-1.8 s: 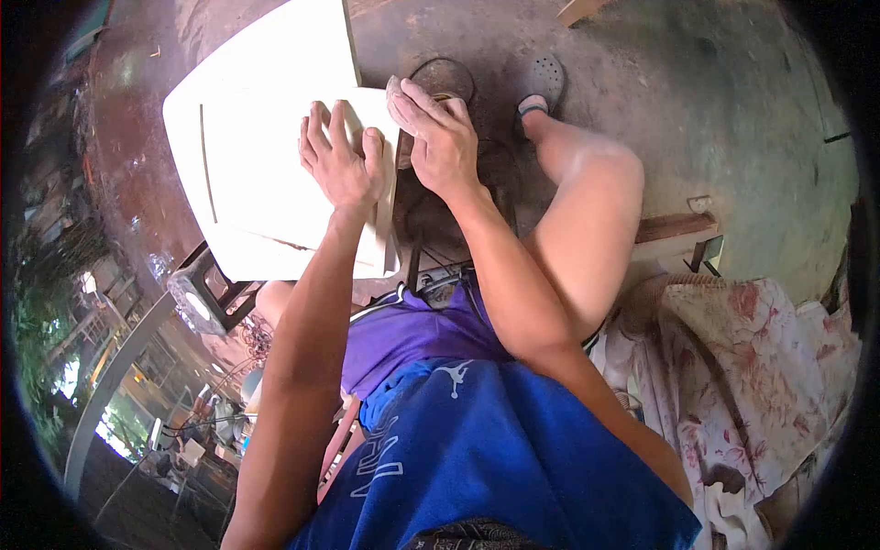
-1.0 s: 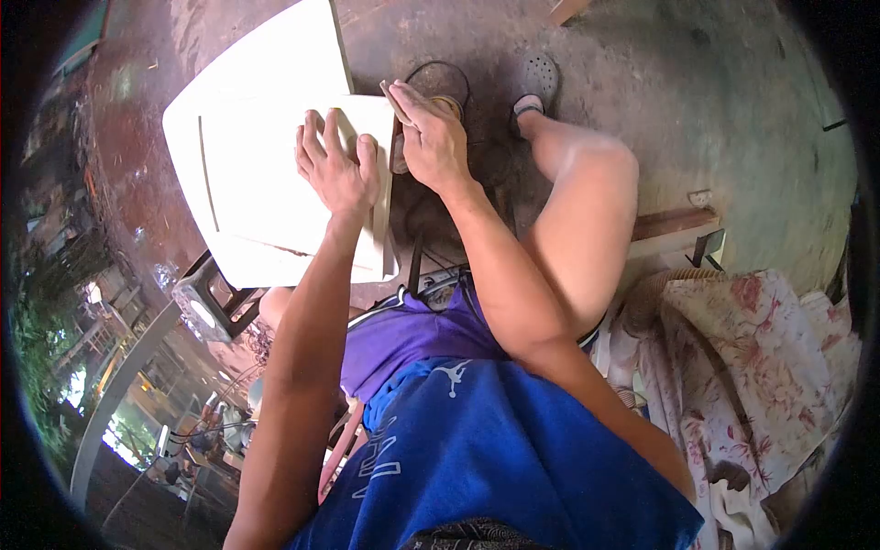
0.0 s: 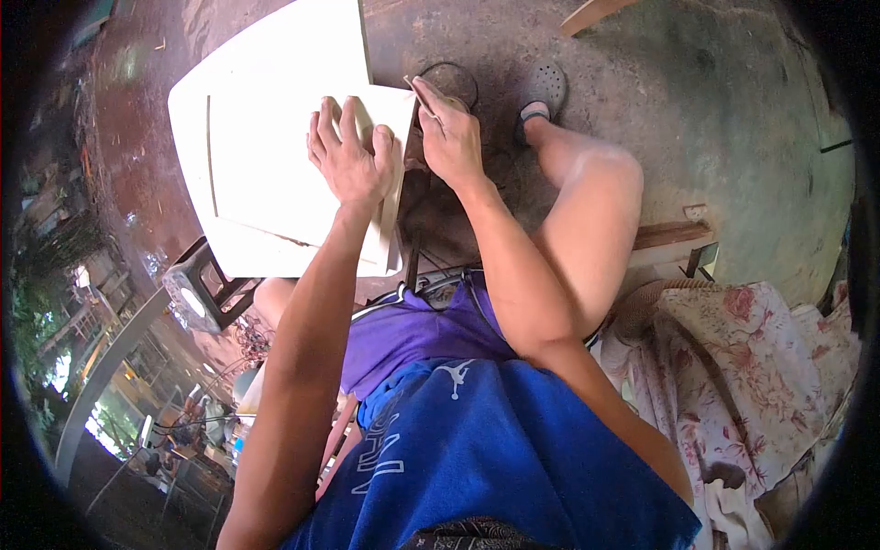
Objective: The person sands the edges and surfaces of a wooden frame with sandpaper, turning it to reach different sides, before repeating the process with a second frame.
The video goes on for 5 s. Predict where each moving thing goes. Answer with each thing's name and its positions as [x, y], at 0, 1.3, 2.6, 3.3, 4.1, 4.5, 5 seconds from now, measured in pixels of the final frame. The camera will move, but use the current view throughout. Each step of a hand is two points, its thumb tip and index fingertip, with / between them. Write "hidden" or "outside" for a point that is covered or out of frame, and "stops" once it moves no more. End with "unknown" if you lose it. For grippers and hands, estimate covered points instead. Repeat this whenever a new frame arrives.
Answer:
pale wooden framed panel: hidden [305, 167] [246, 197] [239, 244] [224, 278] [235, 281] [243, 278]
folded sandpaper: [415, 91] [421, 150] [376, 210] [375, 261] [312, 348] [313, 349] [360, 277]
right hand: [425, 110]/[416, 81] [435, 131]/[426, 111] [380, 208]/[372, 195] [381, 266]/[365, 259] [331, 343]/[304, 349] [320, 338]/[293, 348] [369, 275]/[343, 276]

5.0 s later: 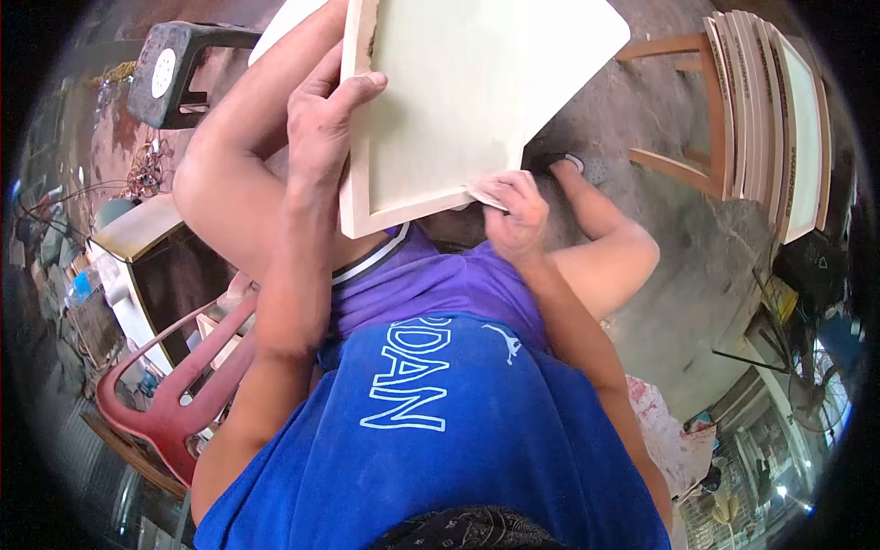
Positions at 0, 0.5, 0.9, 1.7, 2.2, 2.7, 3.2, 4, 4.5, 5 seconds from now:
pale wooden framed panel: [437, 94] [437, 95] [453, 96] [454, 100] [459, 108] [461, 101] [458, 98] [449, 92] [523, 93] [428, 54]
folded sandpaper: [487, 197] [489, 198] [452, 220] [463, 221] [416, 251] [447, 238] [494, 197] [515, 180] [502, 181] [536, 196]
left hand: [381, 79]/[376, 40] [379, 78]/[369, 39] [397, 72]/[384, 32] [403, 73]/[390, 34] [411, 74]/[396, 28] [409, 71]/[391, 24] [393, 73]/[379, 27] [382, 74]/[368, 31] [383, 230]/[427, 66] [366, 100]/[334, 68]
right hand: [490, 201]/[478, 184] [497, 198]/[489, 180] [464, 212]/[460, 193] [474, 217]/[467, 193] [442, 243]/[427, 222] [456, 232]/[451, 203] [509, 202]/[497, 178] [530, 203]/[516, 167] [498, 189]/[506, 165] [531, 193]/[533, 183]

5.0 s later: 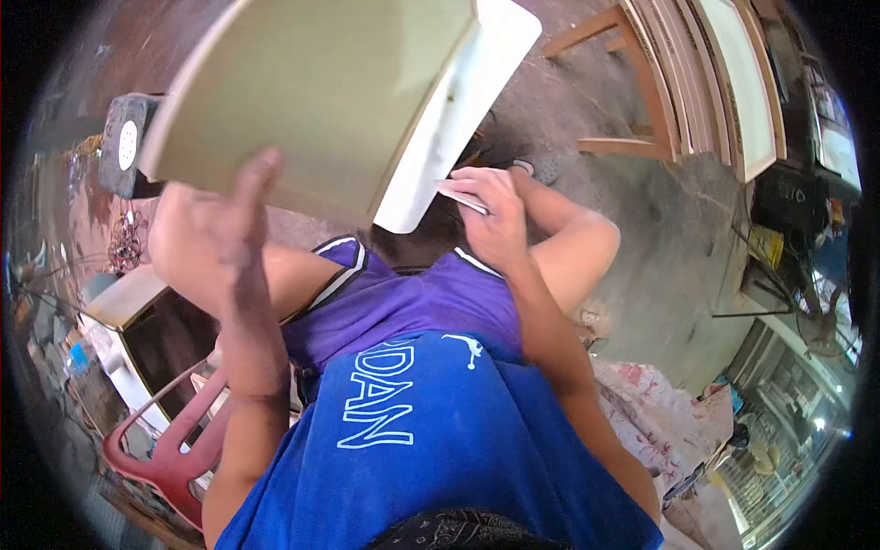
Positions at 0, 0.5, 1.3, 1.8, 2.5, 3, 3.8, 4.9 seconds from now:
pale wooden framed panel: [316, 94] [372, 91] [312, 53] [242, 59] [216, 87] [287, 61] [342, 38] [335, 17]
folded sandpaper: [463, 198] [373, 203] [399, 145] [189, 190] [249, 223] [409, 157] [379, 170] [333, 169]
left hand: [271, 143]/[249, 123] [263, 41]/[279, 54] outside [120, 98]/[165, 32] [113, 122]/[147, 45] [136, 76]/[168, 15] [185, 3]/outside outside
right hand: [459, 197]/[457, 187] [396, 205]/[378, 197] [406, 162]/[399, 137] [241, 186]/[191, 176] [274, 198]/[236, 187] [418, 159]/[409, 143] [389, 165]/[383, 150] [346, 183]/[320, 146]

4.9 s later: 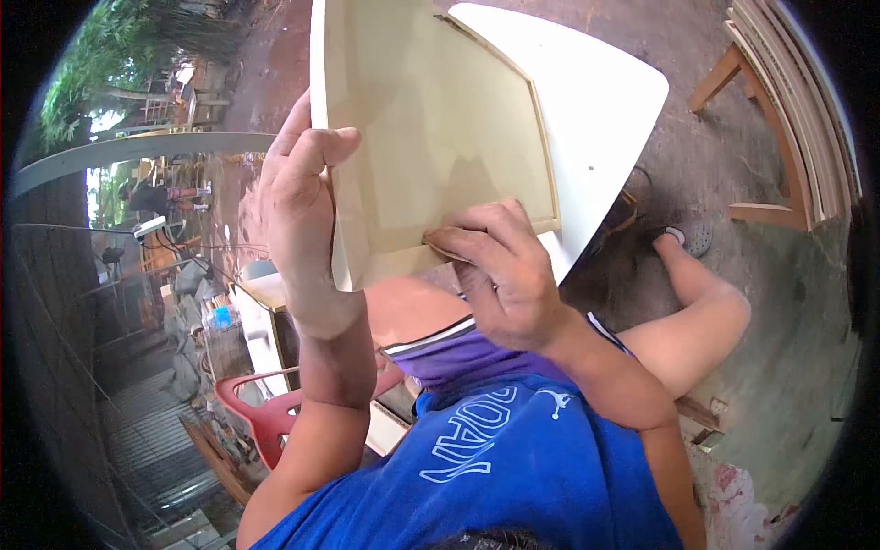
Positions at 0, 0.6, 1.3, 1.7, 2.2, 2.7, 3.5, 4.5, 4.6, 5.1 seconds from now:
pale wooden framed panel: [433, 140] [448, 150] [454, 154] [457, 152] [460, 153] [464, 153] [434, 126] [515, 165] [509, 164] [499, 164]
folded sandpaper: [447, 247] [471, 243] [497, 248] [436, 270] [406, 277] [486, 260] [546, 226] [552, 286] [541, 291] [523, 314]
left hand: [334, 125]/[358, 85] [340, 127]/[363, 88] [331, 136]/[352, 85] [334, 138]/[353, 89] [340, 137]/[355, 90] [335, 134]/[356, 85] [465, 257]/[441, 219] [473, 65]/[458, 54] [459, 81]/[449, 66] [457, 131]/[442, 101]
right hand: [459, 257]/[436, 232] [487, 259]/[459, 234] [524, 262]/[503, 228] [496, 273]/[472, 232] [456, 288]/[443, 242] [517, 258]/[503, 227] [555, 238]/[546, 219] [560, 289]/[550, 263] [549, 294]/[538, 268] [531, 309]/[519, 293]

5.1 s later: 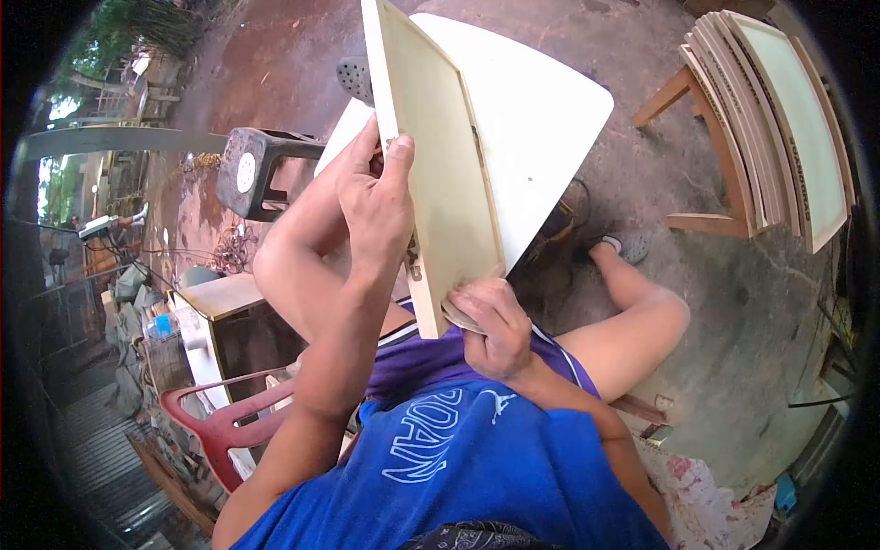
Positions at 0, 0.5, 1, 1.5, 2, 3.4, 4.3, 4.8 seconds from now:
pale wooden framed panel: [440, 172] [435, 200] [446, 204] [429, 196] [421, 203] [425, 210] [426, 217] [429, 220]
folded sandpaper: [462, 318] [483, 292] [466, 314] [482, 280] [459, 299] [458, 298] [423, 332] [466, 293]
left hand: [403, 138]/[390, 109] [397, 145]/[378, 124] [416, 135]/[395, 111] [379, 155]/[366, 134] [393, 207]/[387, 159] [400, 216]/[394, 164] [399, 218]/[395, 170] [414, 205]/[402, 162]
right hand: [469, 313]/[458, 297] [484, 297]/[468, 286] [477, 302]/[463, 292] [490, 282]/[479, 268] [459, 297]/[455, 279] [464, 299]/[457, 282] [444, 323]/[430, 299] [475, 294]/[466, 277]

